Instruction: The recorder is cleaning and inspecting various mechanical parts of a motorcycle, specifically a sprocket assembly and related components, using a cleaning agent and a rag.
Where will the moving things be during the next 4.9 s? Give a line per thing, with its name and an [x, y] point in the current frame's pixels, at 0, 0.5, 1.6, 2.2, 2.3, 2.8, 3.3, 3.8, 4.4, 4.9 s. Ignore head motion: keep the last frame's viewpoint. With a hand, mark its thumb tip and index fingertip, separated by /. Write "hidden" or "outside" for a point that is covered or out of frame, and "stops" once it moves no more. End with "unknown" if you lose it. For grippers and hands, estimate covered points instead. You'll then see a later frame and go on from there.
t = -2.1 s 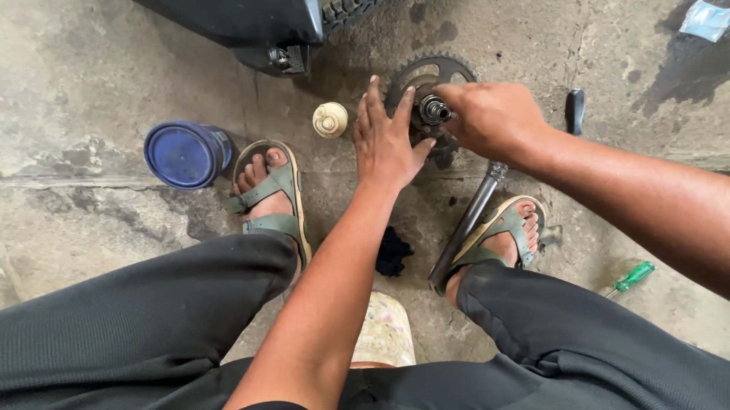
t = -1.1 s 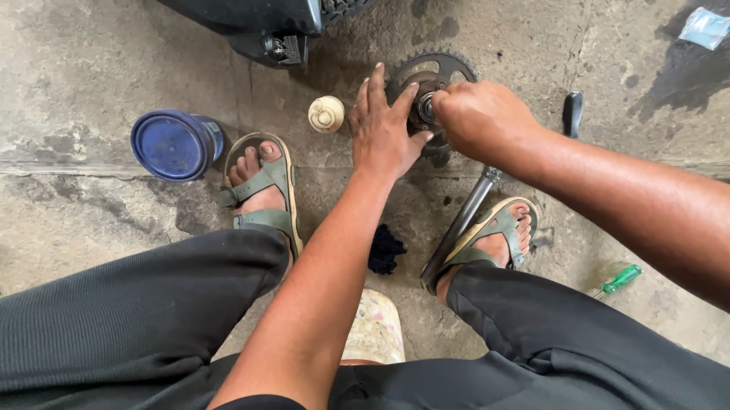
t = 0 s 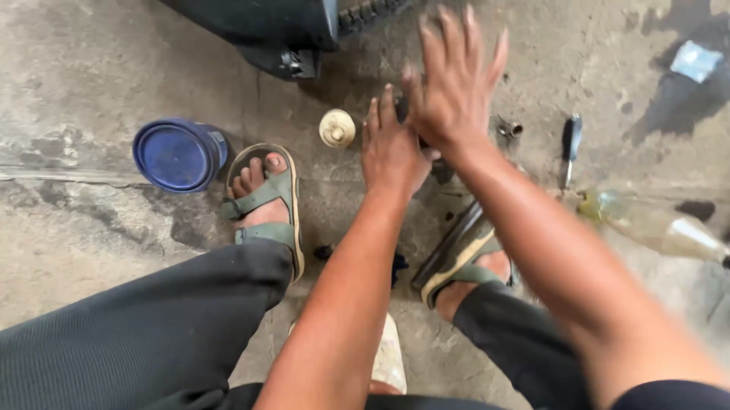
toothed sprocket with hub: [431, 131] [441, 112] [446, 112] [424, 113] [428, 109] [446, 112] [439, 111] [444, 105] stops
steel hammer: [463, 228] [463, 228] [463, 228] [463, 228] [463, 228] [478, 207] [470, 187] [468, 182] [496, 175] [483, 178]
right hand: [421, 43]/outside [486, 20]/outside unknown

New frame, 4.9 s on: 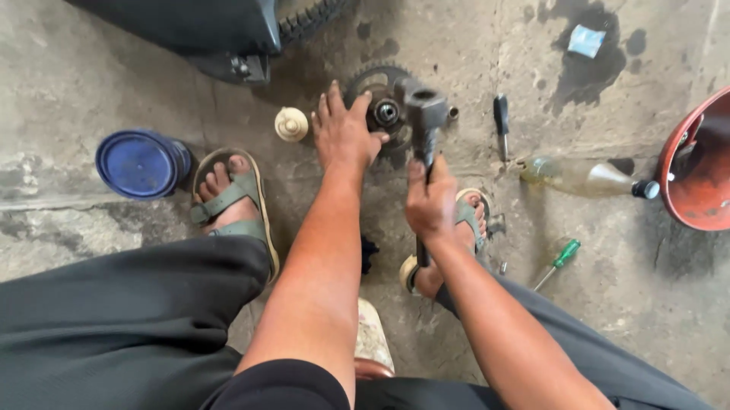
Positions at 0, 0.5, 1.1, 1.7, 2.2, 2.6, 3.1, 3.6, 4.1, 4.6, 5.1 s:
toothed sprocket with hub: [383, 107] [390, 104] [386, 110] [602, 98] hidden hidden outside hidden [629, 190] [500, 159] [477, 129]
steel hammer: [423, 159] [424, 159] [467, 175] outside hidden outside outside outside outside outside hidden
short metal sleeve shaft: [387, 112] [387, 112] [387, 112] [635, 110] hidden outside [639, 361] [640, 281] [642, 208] [508, 167] [478, 128]
left hand: [388, 137]/[369, 91] [391, 137]/[371, 90] [393, 141]/[367, 95] [567, 111]/[663, 99] unknown
right hand: [414, 158]/[420, 171] [415, 155]/[421, 167] [457, 157]/[452, 182] outside outside outside outside outside/[693, 275] outside/[715, 312] [626, 383]/[590, 373] outside/[685, 383]

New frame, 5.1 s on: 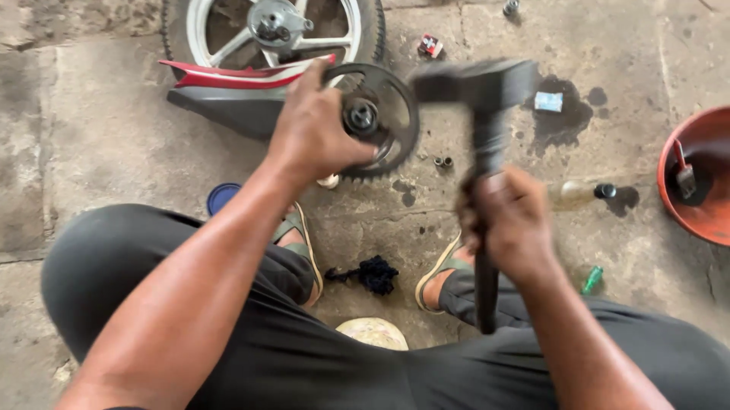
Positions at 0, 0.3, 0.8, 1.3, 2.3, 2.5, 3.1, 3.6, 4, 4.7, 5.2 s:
toothed sprocket with hub: [363, 118] [374, 80] [377, 75] [371, 77] [413, 166] [407, 164] [401, 171] [388, 203] [410, 231] [399, 223] [399, 223]
steel hammer: [488, 165] [572, 166] [477, 179] [464, 174] [410, 260] [417, 250] stops
short metal sleeve shaft: [362, 117] [411, 98] hidden hidden [420, 168] [418, 165] [406, 173] [499, 134] [521, 123] [521, 118] [505, 137]
left hand: [365, 149]/[340, 116] [363, 83]/[381, 104] [353, 72]/[387, 100] [358, 76]/[386, 99] [411, 201]/[390, 156] [400, 195]/[386, 155] [390, 187]/[384, 162] [377, 230]/[363, 190] [409, 245]/[395, 215] [455, 172]/[444, 176] [500, 129]/[514, 135]
right hand: [483, 177]/[470, 193] [597, 172]/[537, 185] [458, 192]/[455, 208] [438, 188]/[440, 203] [407, 250]/[411, 248] [452, 195]/[457, 202] [403, 186]/[418, 172] [496, 144]/[500, 129] [533, 132]/[528, 124] [538, 116]/[522, 130] [538, 125]/[510, 142]

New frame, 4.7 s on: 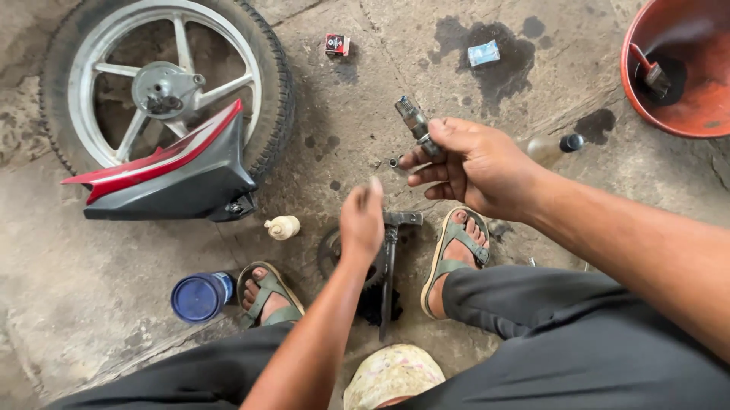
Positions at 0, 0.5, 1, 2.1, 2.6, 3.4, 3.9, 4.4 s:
short metal sleeve shaft: [420, 128] [407, 159] [410, 155] hidden hidden [238, 170] [318, 200] [335, 205]
dark rag: [375, 304] [375, 304] [375, 304] [375, 304] [375, 304] [376, 296] [336, 222] [364, 192]
left hand: [380, 190]/[373, 193] [398, 153]/[419, 149] [407, 162]/[417, 145] unknown
right hand: [438, 121]/[424, 144] [437, 141]/[415, 164] [442, 155]/[423, 130] [394, 273]/[358, 239] [386, 263]/[361, 243] [382, 308]/[383, 303] [361, 214]/[337, 176] [362, 148]/[363, 144]

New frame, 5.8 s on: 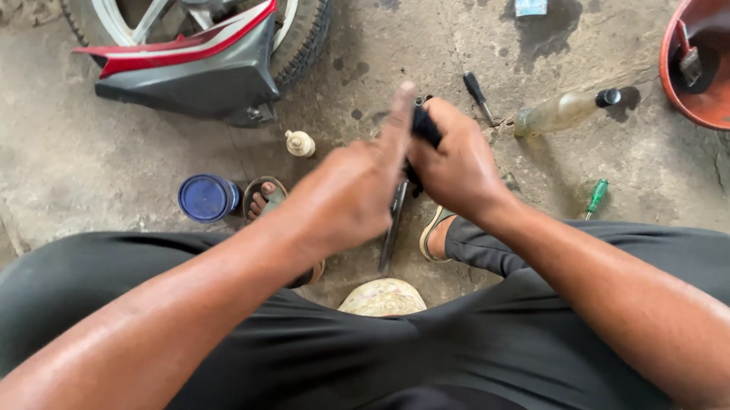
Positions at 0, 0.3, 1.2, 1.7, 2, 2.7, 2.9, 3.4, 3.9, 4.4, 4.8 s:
short metal sleeve shaft: [417, 108] [402, 152] [387, 136] [414, 123] [418, 117] [457, 86] [422, 103] [433, 115] [407, 144] [412, 130] [426, 105]
dark rag: [422, 137] [464, 94] [413, 151] [399, 138] [358, 120] [348, 131] [394, 78] [394, 101] [381, 125] [375, 151] [341, 124]
left hand: [373, 185]/[389, 77] [383, 163]/[363, 79] [417, 151]/[416, 140] [418, 154]/[385, 134] [363, 85]/[369, 107] [345, 71]/[350, 119] [380, 89]/[384, 64] [377, 78]/[401, 61] [391, 111]/[406, 106] [396, 114]/[420, 93] [342, 93]/[349, 104]
right hand: [403, 139]/[405, 138] [461, 78]/[438, 93] [413, 137]/[401, 146] [413, 134]/[409, 128] [444, 106]/[428, 115] [466, 93]/[476, 83] [435, 114]/[436, 94] [431, 132]/[443, 119] [416, 155]/[424, 134] [418, 140]/[421, 110] [438, 118]/[431, 112]

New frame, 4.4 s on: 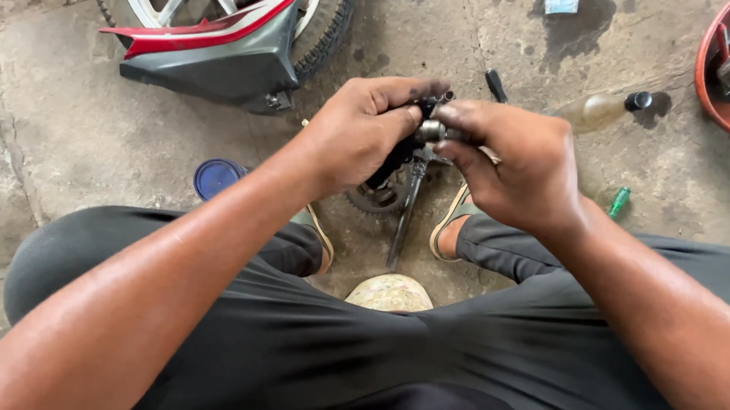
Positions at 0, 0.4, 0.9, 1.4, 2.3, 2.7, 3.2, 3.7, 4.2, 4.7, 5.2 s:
short metal sleeve shaft: [436, 131] [453, 106] [421, 175] [435, 176] [466, 180] [468, 171] [444, 184] [447, 197] [446, 165] [419, 146] [223, 117]
dark rag: [397, 150] [363, 121] [420, 99] [420, 103] [418, 111] [415, 129] [463, 148] [440, 165] [422, 77] [376, 272] [376, 272]
left hand: [420, 114]/[447, 93] [366, 90]/[372, 101] [416, 104]/[414, 98] [455, 127]/[446, 141] [417, 124]/[424, 106] [407, 95]/[411, 95] [459, 167]/[493, 108] [455, 185]/[465, 166] [441, 100]/[428, 94] [399, 219]/[365, 168] [234, 126]/[240, 132]
right hand: [442, 142]/[447, 110] [464, 120]/[457, 114] [422, 157]/[404, 133] [395, 199]/[381, 193] [544, 103]/[389, 145] [552, 99]/[393, 129] [508, 107]/[445, 193] [497, 108]/[439, 192] [513, 97]/[422, 174] [454, 94]/[392, 126] [251, 47]/[198, 116]

